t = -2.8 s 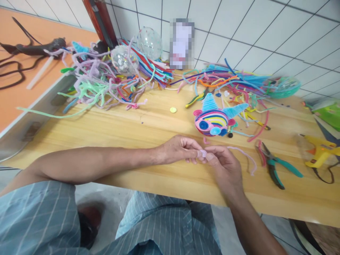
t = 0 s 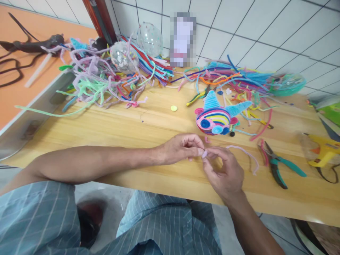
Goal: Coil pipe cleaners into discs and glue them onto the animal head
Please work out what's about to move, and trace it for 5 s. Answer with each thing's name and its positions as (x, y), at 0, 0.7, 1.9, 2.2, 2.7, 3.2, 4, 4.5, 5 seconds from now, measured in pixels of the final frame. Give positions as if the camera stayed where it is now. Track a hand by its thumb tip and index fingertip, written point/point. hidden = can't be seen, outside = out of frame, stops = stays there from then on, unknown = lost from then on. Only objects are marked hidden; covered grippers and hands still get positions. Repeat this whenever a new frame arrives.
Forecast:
left hand: (210, 154)/(202, 152) (210, 154)/(205, 152) (205, 153)/(201, 155) (206, 157)/(205, 155) (206, 158)/(204, 153) (204, 157)/(204, 153) (206, 161)/(207, 159) stops

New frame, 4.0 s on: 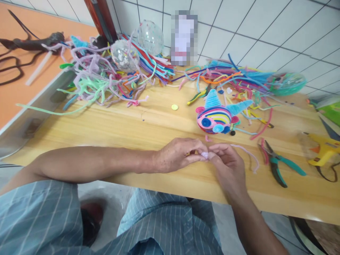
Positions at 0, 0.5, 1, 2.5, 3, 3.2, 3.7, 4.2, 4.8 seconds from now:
lilac coiled pipe cleaner disc: (205, 154) (206, 156) (206, 156) (206, 156) (208, 148) (208, 151) (208, 153) (208, 159) (207, 159)
left hand: (207, 160)/(208, 158) (208, 159)/(210, 160) (206, 158)/(209, 158) (207, 160)/(206, 160) (210, 152)/(204, 151) (210, 157)/(207, 154) (211, 157)/(206, 158) (213, 164)/(205, 163) (210, 165)/(205, 164)
right hand: (207, 152)/(209, 150) (210, 154)/(212, 151) (210, 154)/(211, 152) (208, 154)/(207, 152) (211, 151)/(211, 149) (209, 152)/(211, 152) (208, 154)/(210, 152) (208, 160)/(207, 158) (207, 158)/(207, 157)

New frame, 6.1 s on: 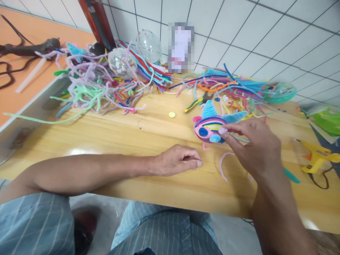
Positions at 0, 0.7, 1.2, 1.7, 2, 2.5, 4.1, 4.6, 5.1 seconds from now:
lilac coiled pipe cleaner disc: (223, 131) (219, 130) (217, 131) (227, 134) (192, 163) stops
yellow hot glue gun: (319, 156) (319, 156) (319, 156) (319, 156) (319, 156) (319, 156) (319, 156) (327, 155) outside
left hand: (203, 164)/(196, 168) (200, 157)/(195, 160) (200, 157)/(195, 161) (200, 158)/(195, 162) (201, 167)/(197, 157) (197, 164)/(195, 165) (198, 143)/(197, 110) (211, 147)/(211, 112) (209, 148)/(211, 111)
right hand: (223, 131)/(221, 127) (223, 132)/(216, 126) (221, 131)/(215, 128) (233, 132)/(231, 134) (211, 154)/(209, 158) (239, 178)/(239, 176) (295, 167)/(299, 166) (299, 151)/(318, 164) outside

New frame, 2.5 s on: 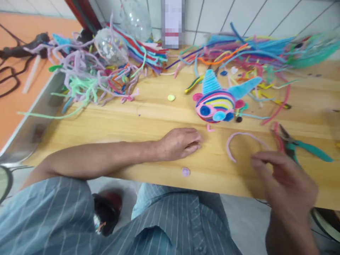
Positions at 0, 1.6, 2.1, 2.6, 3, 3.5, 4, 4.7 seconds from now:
yellow hot glue gun: (338, 147) (338, 147) outside outside outside (306, 102) (289, 109) (285, 111)
left hand: (199, 146)/(199, 148) (201, 125)/(197, 88) (214, 126)/(213, 87) (212, 128)/(214, 86) (219, 126)/(213, 92) (219, 118)/(209, 88) (220, 119)/(210, 92) (218, 122)/(212, 91)
right hand: (249, 158)/(248, 156) (326, 143)/(333, 141) (334, 124)/outside outside (281, 115)/(275, 110) (265, 122)/(261, 121) (262, 127)/(258, 122) (263, 127)/(258, 127)

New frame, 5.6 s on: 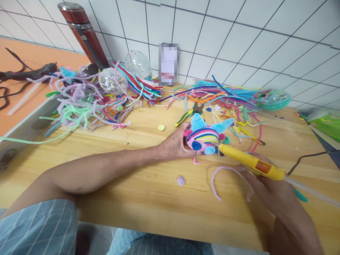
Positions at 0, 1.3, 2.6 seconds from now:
yellow hot glue gun: (251, 162) (284, 159) (296, 168)
right hand: (241, 167)/(239, 167) (254, 163)/(254, 160) (187, 188)/(183, 184)

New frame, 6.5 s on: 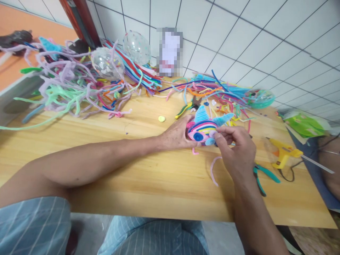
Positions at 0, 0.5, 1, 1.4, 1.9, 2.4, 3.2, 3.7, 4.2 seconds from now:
lilac coiled pipe cleaner disc: (212, 133) (213, 133) (211, 134) (211, 133) (213, 131) (208, 124) (205, 124) stops
left hand: (205, 148)/(200, 121) (205, 147)/(199, 120) (205, 147)/(200, 120) (204, 147)/(199, 120) (204, 145)/(201, 118) (205, 140)/(199, 116) (204, 141)/(197, 115) (202, 140)/(191, 111) (194, 123)/(184, 101)
right hand: (215, 133)/(215, 132) (215, 134)/(217, 130) (215, 132)/(215, 134) (216, 131)/(215, 134) (229, 131)/(227, 130) (207, 139)/(221, 118) (204, 137)/(220, 119) (207, 138)/(222, 120) (214, 135)/(227, 120)

